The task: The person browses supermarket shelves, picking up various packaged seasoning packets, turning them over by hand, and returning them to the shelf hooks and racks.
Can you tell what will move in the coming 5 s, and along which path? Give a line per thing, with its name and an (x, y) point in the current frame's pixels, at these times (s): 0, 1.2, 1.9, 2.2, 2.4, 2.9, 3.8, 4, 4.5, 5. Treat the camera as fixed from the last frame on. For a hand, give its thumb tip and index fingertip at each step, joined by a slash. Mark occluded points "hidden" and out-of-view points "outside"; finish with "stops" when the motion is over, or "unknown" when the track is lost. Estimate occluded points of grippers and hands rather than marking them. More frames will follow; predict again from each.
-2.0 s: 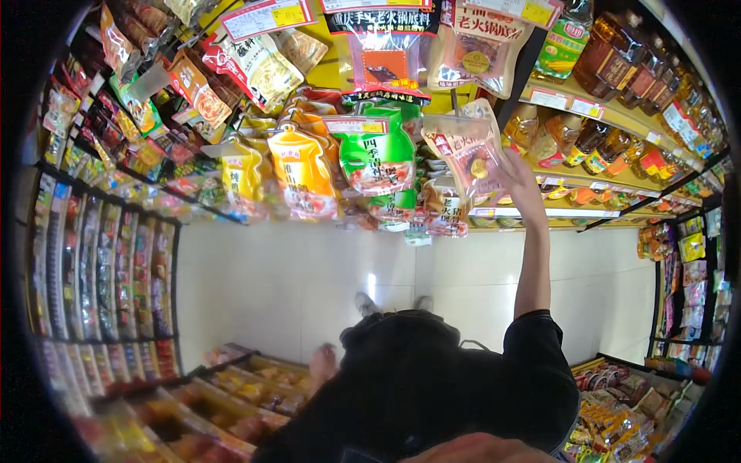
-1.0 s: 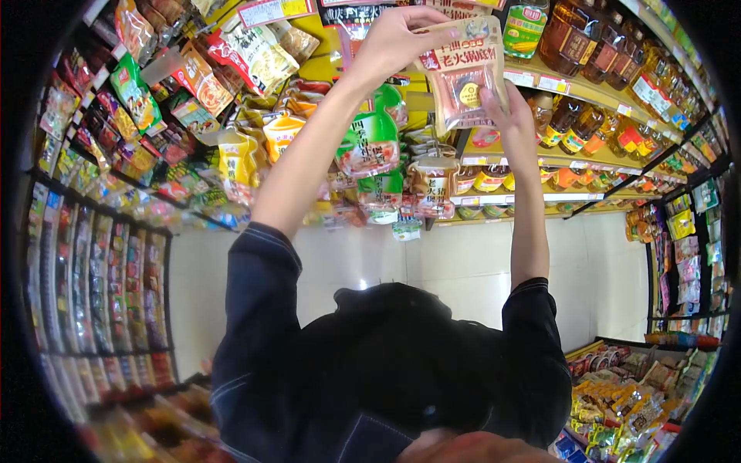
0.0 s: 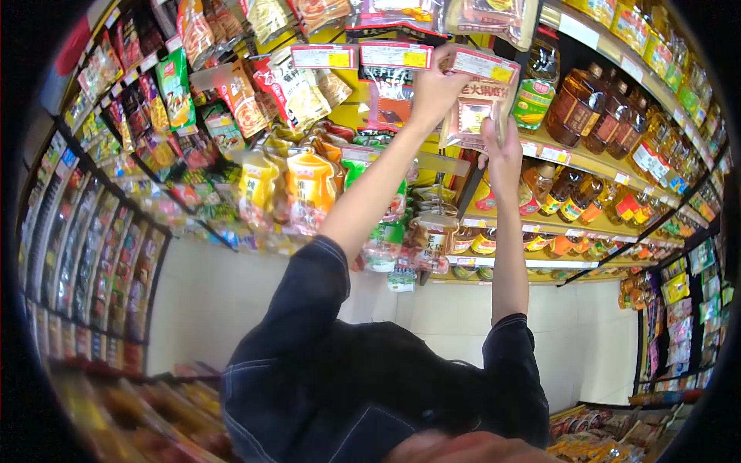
beige hot pot base packet: (477, 106) (459, 118) (345, 121) hidden hidden hidden hidden hidden hidden hidden
left hand: (474, 74)/(458, 50) (419, 298)/(429, 287) (220, 330)/(222, 329) (222, 351)/(225, 349) (205, 348)/(207, 345) (175, 324)/(177, 324) (131, 234)/(132, 233) (125, 224)/(127, 222) (123, 209)/(124, 209) (118, 220)/(119, 220)
right hand: (488, 120)/(493, 115) (490, 144)/(503, 140) (237, 290)/(239, 288) (226, 279)/(227, 278) (203, 265)/(205, 265) (170, 231)/(170, 232) (124, 184)/(124, 184) (116, 172)/(115, 170) (105, 157)/(105, 150) (108, 157)/(107, 151)

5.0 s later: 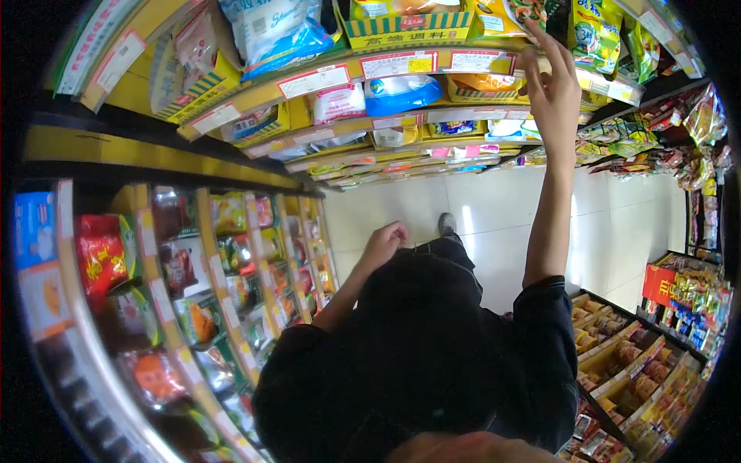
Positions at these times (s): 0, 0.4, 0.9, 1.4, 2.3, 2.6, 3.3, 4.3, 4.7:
orange and green Knorr seasoning pouch: (509, 15) (540, 32) (424, 185) (350, 228) (412, 183) (411, 187) (454, 102) (483, 83) (483, 83)
white and orange potato starch bag: (484, 83) (484, 83) (484, 83) (484, 83) (475, 75) (476, 76) (519, 156) (515, 3) (528, 7)
left hand: (397, 238)/(403, 237) (397, 221)/(403, 218) (411, 199)/(419, 188) (360, 242)/(353, 232) (418, 200)/(409, 187) (420, 202)/(411, 191) (451, 98)/(432, 75) (502, 157)/(521, 139) (534, 73)/(547, 39)
right hand: (524, 52)/(525, 24) (569, 24)/(568, 15) (446, 225)/(439, 217) (393, 116)/(382, 105) (477, 84)/(514, 70) (498, 81)/(513, 72) (542, 171)/(547, 175) (558, 17)/(566, 11) (643, 98)/(647, 89)

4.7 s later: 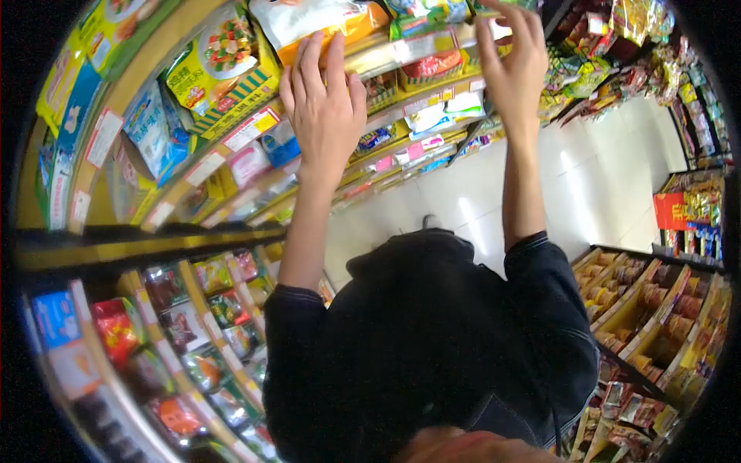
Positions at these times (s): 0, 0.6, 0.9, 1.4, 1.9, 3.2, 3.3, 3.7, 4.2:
white and orange potato starch bag: (315, 17) (309, 55) stops
red seasoning packet: (432, 64) (429, 65) (446, 65) (398, 162) (262, 251) (150, 127) (151, 130) (156, 132) (149, 122)
light blue and white MSG bag: (156, 133) (156, 133) (156, 133) (156, 133) (156, 133) (441, 80) (443, 69) (427, 71) (430, 65)
left hand: (355, 74)/(342, 36) (376, 229)/(380, 220) (366, 223)/(366, 215) (405, 197)/(387, 173) (275, 274)/(272, 264) (144, 137)/(126, 145) (151, 143)/(137, 143) (174, 147)/(149, 138) (168, 123)/(133, 132)
right hand: (486, 19)/(491, 4) (448, 63)/(463, 54) (461, 60)/(466, 58) (434, 171)/(439, 162) (165, 173)/(154, 155) (461, 74)/(464, 76) (460, 53)/(465, 52) (439, 54)/(443, 40) (508, 68)/(510, 51)

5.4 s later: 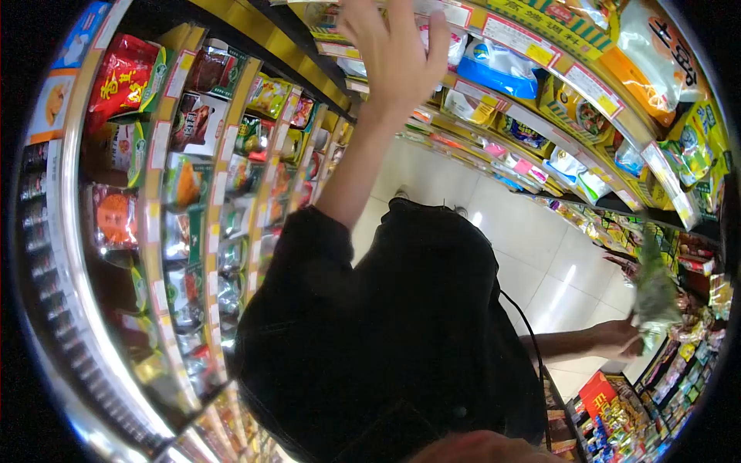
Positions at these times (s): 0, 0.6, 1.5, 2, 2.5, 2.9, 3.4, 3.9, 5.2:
yellow and green Knorr seasoning pouch: (654, 289) (353, 138) (277, 113) (348, 26) (338, 19) (351, 20) stops
small blue printed seasoning packet: hidden hidden (363, 13) (458, 164) (711, 219) (719, 190) stops
left hand: (453, 14)/outside (370, 163)/(369, 145) (264, 133)/(277, 116) (323, 7)/(334, 3) outside (359, 17)/(348, 2) (373, 35)/(370, 18) (435, 126)/(441, 106) (416, 191)/(423, 180)
right hand: (642, 324)/(642, 325) (381, 216)/(372, 195) (381, 8)/(381, 4) (490, 194)/(483, 183) (706, 245)/(720, 234) unknown

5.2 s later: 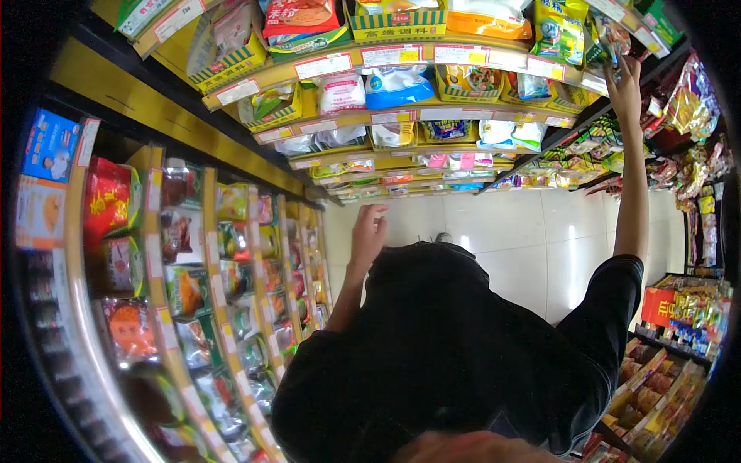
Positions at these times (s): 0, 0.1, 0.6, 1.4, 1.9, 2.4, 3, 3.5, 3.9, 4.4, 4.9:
purple and red soup seasoning packet: hidden hidden hidden hidden hidden (676, 94) (676, 94) (676, 94) (682, 103) (717, 153) (641, 174)
left hand: (383, 219)/(384, 208) (384, 220)/(385, 209) (377, 225)/(378, 214) (392, 225)/(394, 217) (451, 223)/(452, 222) (464, 223)/(460, 226) (574, 201)/(570, 203) (701, 124)/(693, 117) (692, 92)/(685, 84) unknown
right hand: (607, 62)/(616, 45) (607, 62)/(616, 45) (610, 68)/(616, 48) (584, 169)/(587, 163) (486, 308)/(481, 307) (544, 306)/(539, 303) (628, 257)/(624, 255) (624, 209)/(618, 211) (628, 200)/(624, 200) (640, 191)/(634, 192) (657, 160)/(652, 146)

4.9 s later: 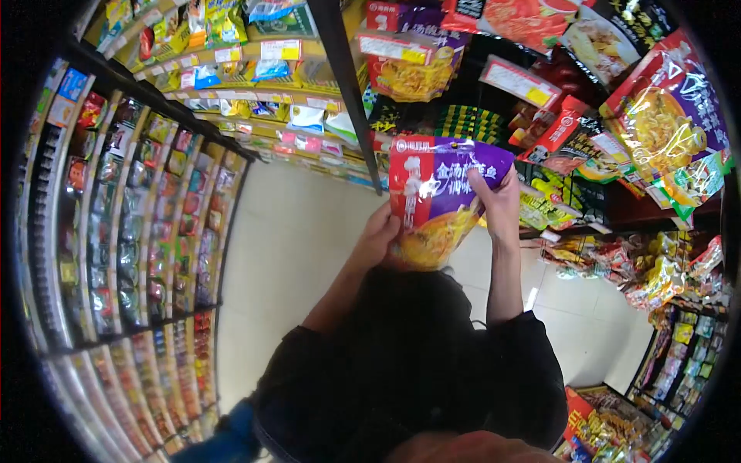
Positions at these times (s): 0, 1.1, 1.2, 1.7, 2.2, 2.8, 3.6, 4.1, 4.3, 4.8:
purple and red soup seasoning packet: (442, 197) (424, 83) (424, 79) (421, 85) (428, 67) (430, 74) stops
green fish seasoning packet: (698, 185) (698, 185) (698, 185) (698, 185) (698, 185) (698, 185) (692, 198) (690, 217) (704, 247) (598, 303)
left hand: (400, 215)/(407, 195) (390, 38)/(393, 26) (391, 37)/(395, 25) (398, 49)/(387, 35) (414, 67)/(402, 39) (413, 91)/(411, 56) (441, 310)/(443, 299) (461, 299)/(465, 289) (469, 294)/(473, 285) (595, 289)/(594, 273)
right hand: (468, 174)/(480, 152) (436, 52)/(440, 46) (434, 51)/(438, 44) (431, 62)/(436, 55) (435, 42)/(449, 38) (657, 196)/(662, 188) unknown

